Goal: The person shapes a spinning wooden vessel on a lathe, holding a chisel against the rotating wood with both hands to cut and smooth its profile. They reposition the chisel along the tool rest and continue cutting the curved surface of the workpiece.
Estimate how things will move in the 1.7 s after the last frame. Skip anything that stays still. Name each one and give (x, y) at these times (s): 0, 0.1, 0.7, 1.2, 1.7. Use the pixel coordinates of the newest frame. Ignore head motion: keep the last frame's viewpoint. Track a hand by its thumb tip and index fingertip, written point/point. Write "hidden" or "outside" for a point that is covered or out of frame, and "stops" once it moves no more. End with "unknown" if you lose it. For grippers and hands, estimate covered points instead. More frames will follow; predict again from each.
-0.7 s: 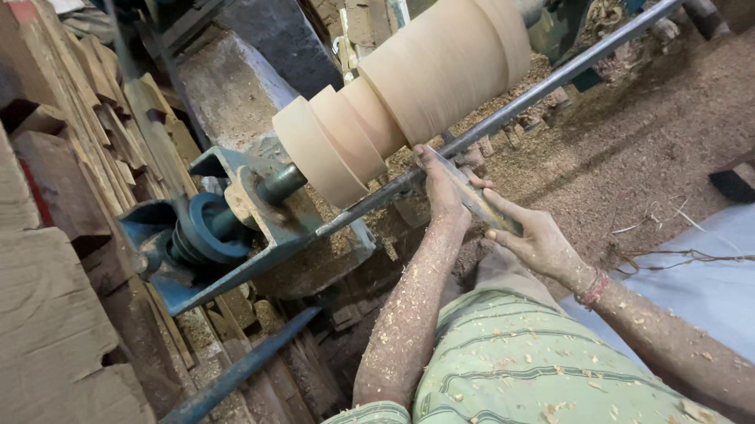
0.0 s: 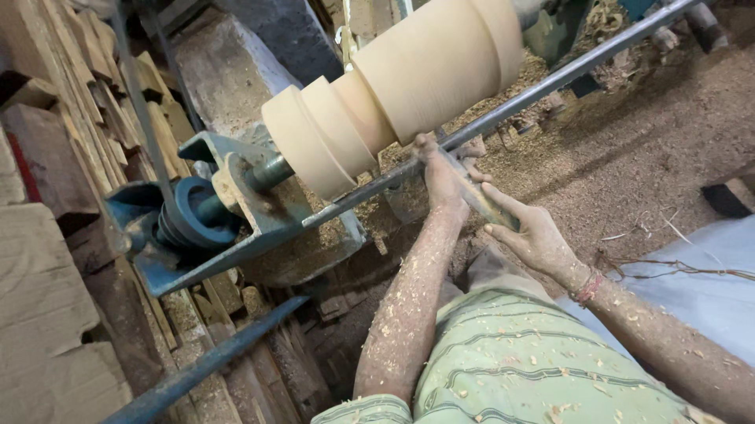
metal woodturning chisel: (477, 194) (474, 195) (477, 193) (489, 189) (504, 183)
left hand: (416, 139)/(462, 142) (418, 139)/(463, 144) (437, 131)/(482, 148) (454, 120)/(497, 147) (478, 106)/(503, 126)
right hand: (488, 232)/(487, 184) (486, 235)/(488, 187) (484, 235)/(494, 192) (491, 230)/(505, 189) (502, 223)/(520, 182)

